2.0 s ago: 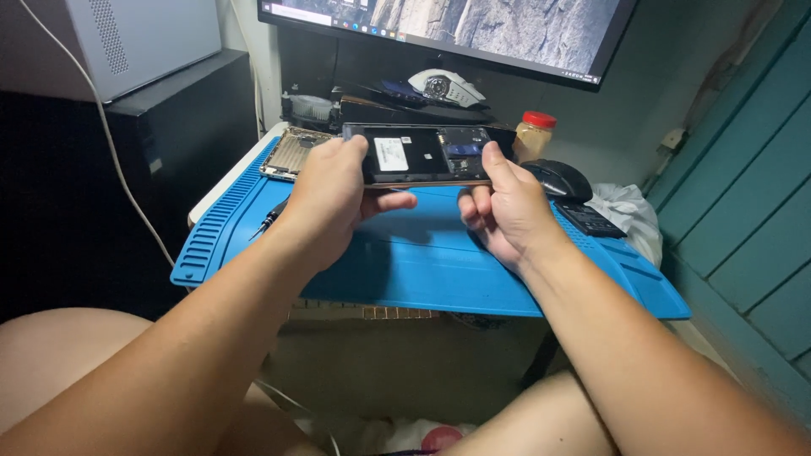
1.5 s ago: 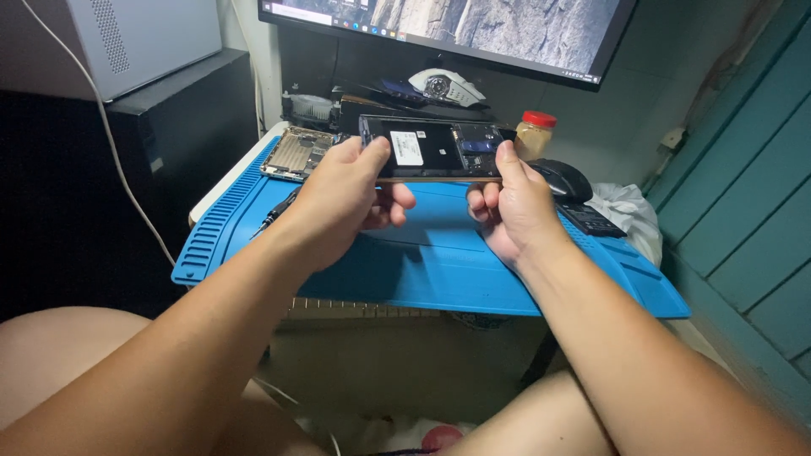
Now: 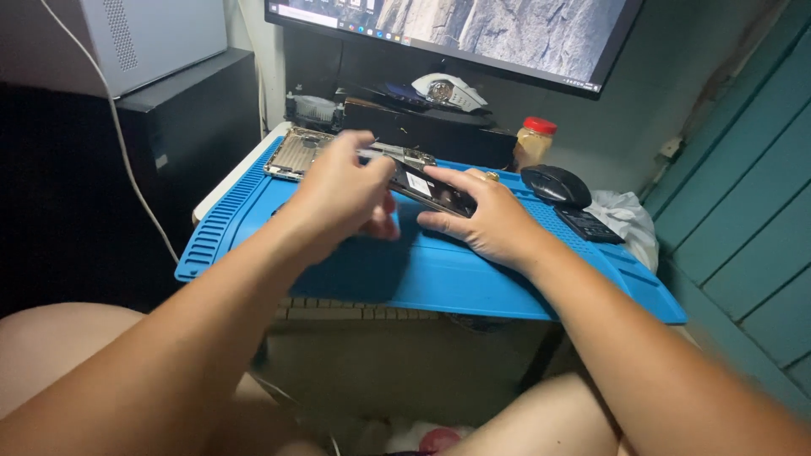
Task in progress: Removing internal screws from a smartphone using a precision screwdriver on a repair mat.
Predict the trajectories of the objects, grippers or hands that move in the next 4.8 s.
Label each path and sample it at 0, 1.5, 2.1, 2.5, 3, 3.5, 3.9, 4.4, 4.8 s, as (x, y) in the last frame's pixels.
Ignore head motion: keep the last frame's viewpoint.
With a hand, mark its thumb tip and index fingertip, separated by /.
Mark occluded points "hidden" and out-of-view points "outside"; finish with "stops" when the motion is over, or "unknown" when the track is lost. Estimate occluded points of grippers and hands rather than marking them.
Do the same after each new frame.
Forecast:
black smartphone with back cover removed: (422, 185) (435, 217) stops
black precision screwdriver: hidden (326, 138) (329, 135) (360, 148) (364, 152) (367, 151) (358, 108) (366, 109) (361, 116)
left hand: (396, 167)/(378, 147) (327, 139)/(316, 119) (321, 127)/(309, 112) (352, 142)/(333, 105) (362, 144)/(341, 108) (362, 146)/(342, 100) (363, 105)/(350, 56) (373, 99)/(353, 48) (365, 107)/(346, 56)
right hand: (416, 216)/(427, 167) (431, 236)/(429, 192) (409, 194)/(402, 188) (399, 199)/(403, 194) (403, 197)/(408, 199) (408, 199)/(407, 197) (402, 203)/(404, 189) (407, 198)/(399, 200) (409, 197)/(397, 199)

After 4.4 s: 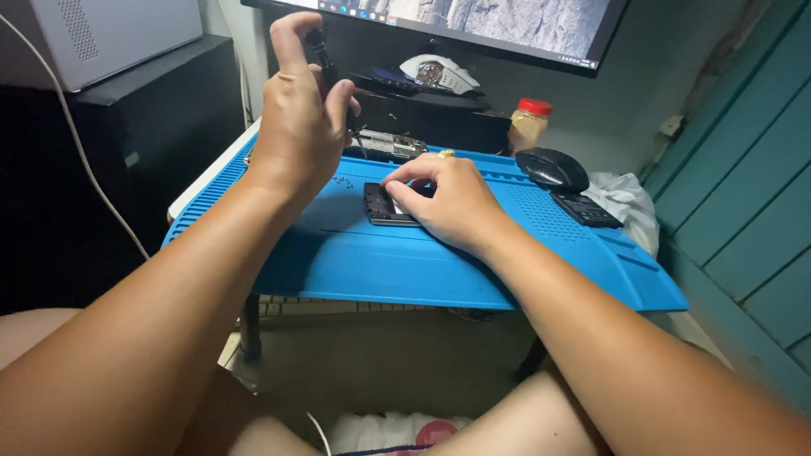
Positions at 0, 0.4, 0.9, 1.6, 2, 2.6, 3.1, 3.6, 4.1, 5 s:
black precision screwdriver: (335, 91) (330, 99) (327, 99) (348, 120) (361, 123) stops
left hand: (348, 82)/(322, 25) (339, 91)/(315, 35) (337, 88)/(312, 32) (354, 111)/(344, 54) (369, 115)/(369, 57) (379, 97)/(383, 60) (370, 94)/(383, 55) (377, 100)/(384, 60) (370, 96)/(386, 59) (376, 104)/(381, 59)

